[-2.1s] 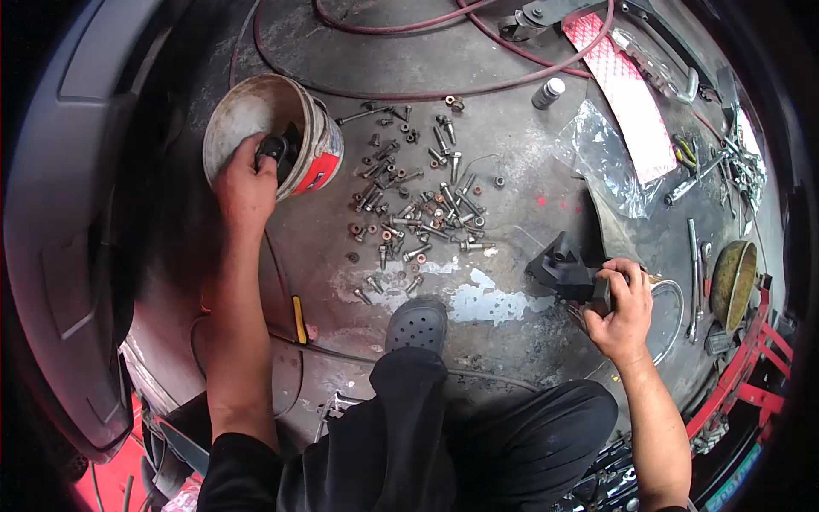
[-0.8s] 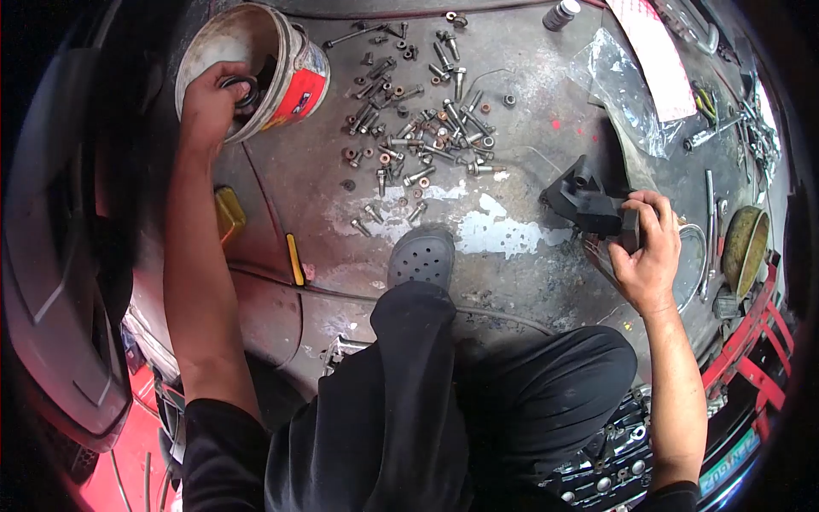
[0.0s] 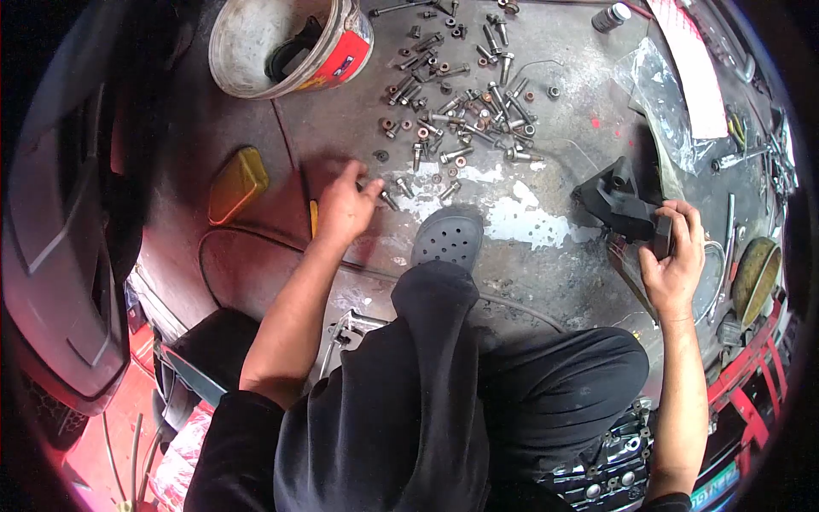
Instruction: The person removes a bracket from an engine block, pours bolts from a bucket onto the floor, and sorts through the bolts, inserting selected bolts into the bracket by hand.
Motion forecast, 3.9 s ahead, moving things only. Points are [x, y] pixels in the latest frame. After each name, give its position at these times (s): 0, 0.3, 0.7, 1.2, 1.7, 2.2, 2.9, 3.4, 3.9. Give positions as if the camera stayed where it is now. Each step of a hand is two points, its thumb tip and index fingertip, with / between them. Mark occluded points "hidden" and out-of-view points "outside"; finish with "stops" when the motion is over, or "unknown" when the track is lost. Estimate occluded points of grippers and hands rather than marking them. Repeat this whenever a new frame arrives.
black metal engine bracket: [622, 207] [623, 208] [628, 208] [628, 208] [608, 222] [575, 268] [516, 268] [572, 250] [561, 254]
short silver bolt: [389, 200] hidden hidden hidden [527, 189] [515, 216] [493, 202] [513, 213] [505, 218]
left hand: [381, 181]/[364, 169] [417, 194]/[405, 180] [458, 199]/[459, 183] [459, 197]/[457, 187] [520, 202]/[518, 183] [516, 222]/[522, 200] [487, 214]/[498, 198] [503, 224]/[501, 192] [493, 224]/[497, 202]
right hand: [655, 246]/[665, 212] [655, 246]/[665, 213] [651, 246]/[666, 213] [656, 233]/[671, 204] [644, 258]/[652, 240] [583, 336]/[605, 315] [525, 348]/[523, 341] [607, 289]/[620, 269] [593, 283]/[607, 266]

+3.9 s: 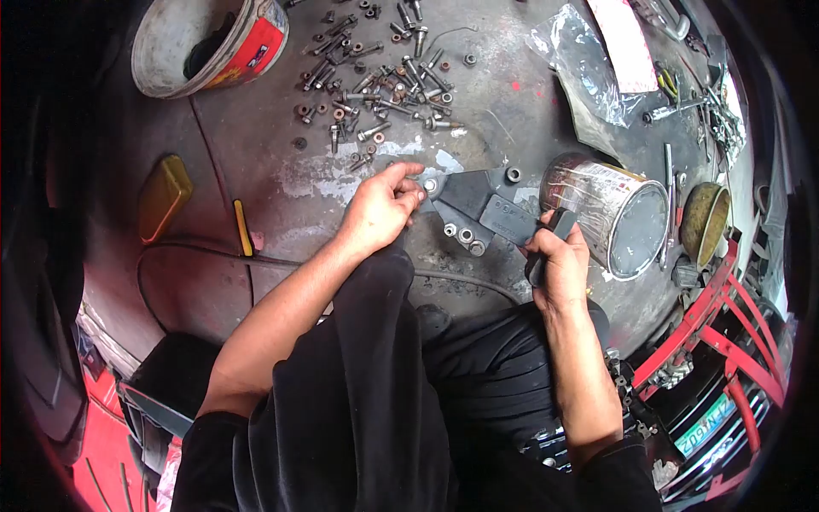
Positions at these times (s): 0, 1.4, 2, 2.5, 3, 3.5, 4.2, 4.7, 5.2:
black metal engine bracket: [493, 211] [498, 204] [504, 200] [504, 200] [503, 199] [502, 198] [506, 198] [496, 209] [458, 210]
short silver bolt: [430, 186] hidden hidden [370, 174] stops
silver flange bolt: hidden hidden hidden hidden hidden hidden [427, 163] [469, 173] [422, 192]
left hand: [418, 194]/[420, 172] [366, 170]/[357, 168] [366, 165]/[356, 157] [344, 155]/[333, 143] [331, 132]/[325, 116] [344, 110]/[343, 88] [426, 177]/[410, 164] [476, 186]/[460, 166] [427, 199]/[421, 195]
right hand: [532, 236]/[544, 217] [527, 244]/[539, 224] [531, 240]/[544, 222] [528, 239]/[542, 221] [527, 240]/[540, 220] [525, 239]/[539, 219] [526, 235]/[541, 215] [489, 248]/[510, 216] [438, 279]/[442, 239]

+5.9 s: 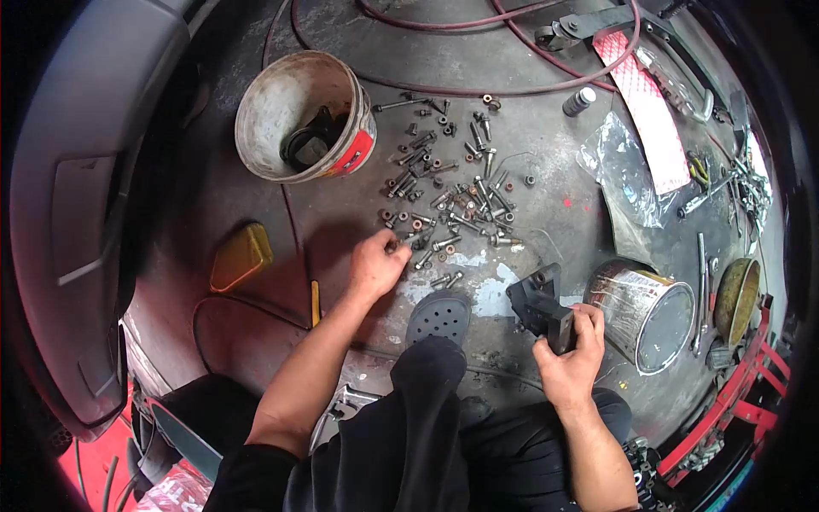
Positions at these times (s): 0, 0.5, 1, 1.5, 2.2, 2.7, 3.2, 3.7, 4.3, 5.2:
left hand: [405, 250]/[395, 245] [453, 287]/[451, 272] [458, 289]/[459, 278] [451, 274]/[451, 264] [441, 271]/[440, 262] [449, 272]/[450, 262] [506, 309]/[544, 277] [486, 316]/[496, 284] [473, 281]/[484, 255] [439, 291]/[460, 273]
right hand: [547, 340]/[569, 312] [557, 334]/[579, 306] [561, 330]/[583, 304] [557, 337]/[579, 309] [552, 340]/[574, 312] [546, 344]/[567, 317] [554, 339]/[576, 314] [558, 340]/[580, 311] [553, 343]/[575, 314] [547, 344]/[568, 312]

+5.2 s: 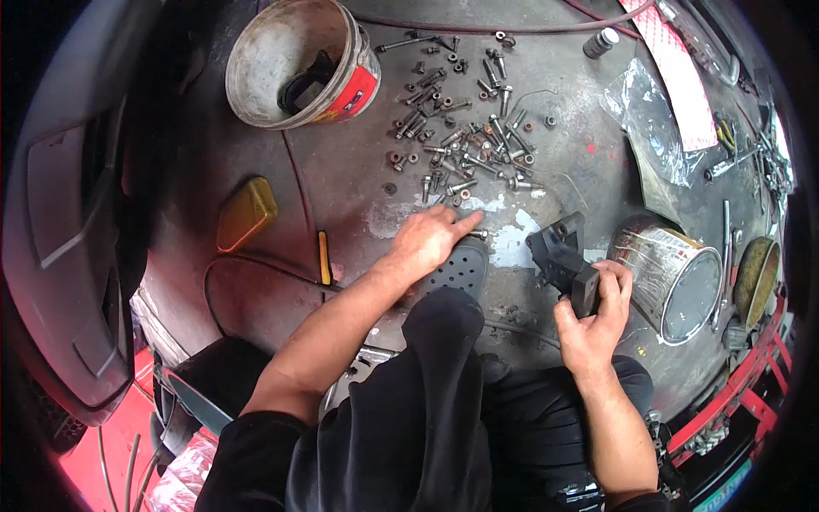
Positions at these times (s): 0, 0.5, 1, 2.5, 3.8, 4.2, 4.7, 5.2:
black metal engine bracket: [563, 262] [563, 261] [566, 257] [565, 263] [533, 268] [528, 268] [555, 258] [569, 255]
short silver bolt: [480, 234] [468, 222] [457, 210] stops
long dark bolt: hidden hidden hidden [565, 232] [557, 245] [499, 235] [438, 237] [386, 189]
left hand: [453, 238]/[476, 219] [464, 208]/[464, 201] [396, 167]/[388, 156] [520, 244]/[526, 231] [498, 255]/[484, 242] [516, 253]/[504, 245] [462, 248]/[457, 241] [383, 193]/[381, 193]
right hand: [570, 302]/[595, 266] [571, 302]/[595, 268] [575, 299]/[601, 263] [560, 303]/[584, 273] [506, 329]/[515, 299] [514, 323]/[524, 288] [557, 298]/[580, 265] [582, 284]/[605, 257]

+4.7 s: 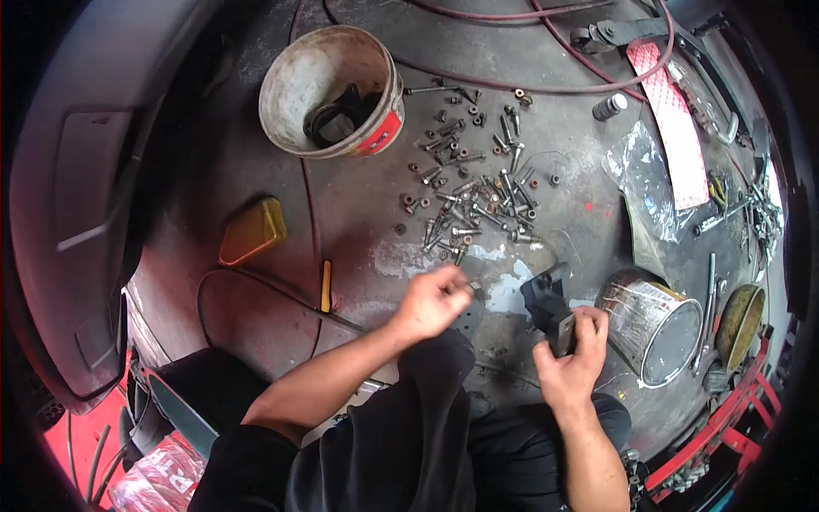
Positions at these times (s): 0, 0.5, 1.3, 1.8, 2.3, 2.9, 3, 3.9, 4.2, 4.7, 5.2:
black metal engine bracket: [550, 307] [562, 305] [574, 304] [566, 302] [557, 308] stops
long dark bolt: [463, 285] [409, 233] [430, 225] [411, 200] [404, 165] [404, 165] [404, 165] [404, 165] [404, 165] [404, 165] hidden
long dark bolt: hidden hidden hidden hidden hidden hidden hidden [498, 284] [491, 272] [377, 166] [392, 160]
left hand: [465, 292]/[460, 286] [395, 232]/[392, 232] [410, 217]/[405, 224] [399, 203]/[393, 202] [413, 229]/[406, 215] [472, 202]/[472, 188] [479, 210]/[480, 195] [488, 285]/[485, 273] [478, 273]/[484, 268] [366, 172]/[363, 159] [386, 178]/[380, 150]
right hand: [549, 343]/[572, 314] [572, 331]/[595, 308] [602, 311]/[611, 298] [586, 324]/[607, 305] [563, 338]/[590, 309] [566, 339]/[590, 315] [567, 338]/[592, 315] [570, 341]/[595, 317] [558, 348]/[583, 321] [565, 348]/[591, 320] [566, 347]/[593, 317]

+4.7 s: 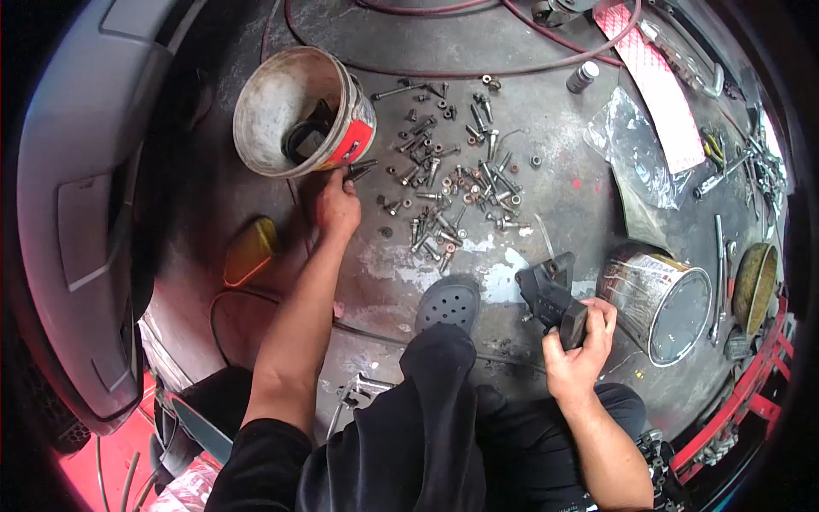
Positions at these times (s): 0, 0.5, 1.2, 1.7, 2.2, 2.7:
black metal engine bracket: [552, 297] [552, 296] [550, 293] [573, 312] [586, 321] [586, 321]
dark steel bolt: [422, 124] [422, 124] [422, 105] [430, 106] hidden hidden
left hand: [346, 182]/[343, 170] [366, 185]/[357, 158] [421, 117]/[409, 115] [435, 125]/[421, 121] [513, 299]/[521, 283] [477, 234]/[476, 228]
right hand: [559, 334]/[582, 303] [560, 333]/[584, 300] [555, 334]/[576, 307] [579, 350]/[599, 326] [597, 350]/[613, 332] [595, 349]/[613, 331]

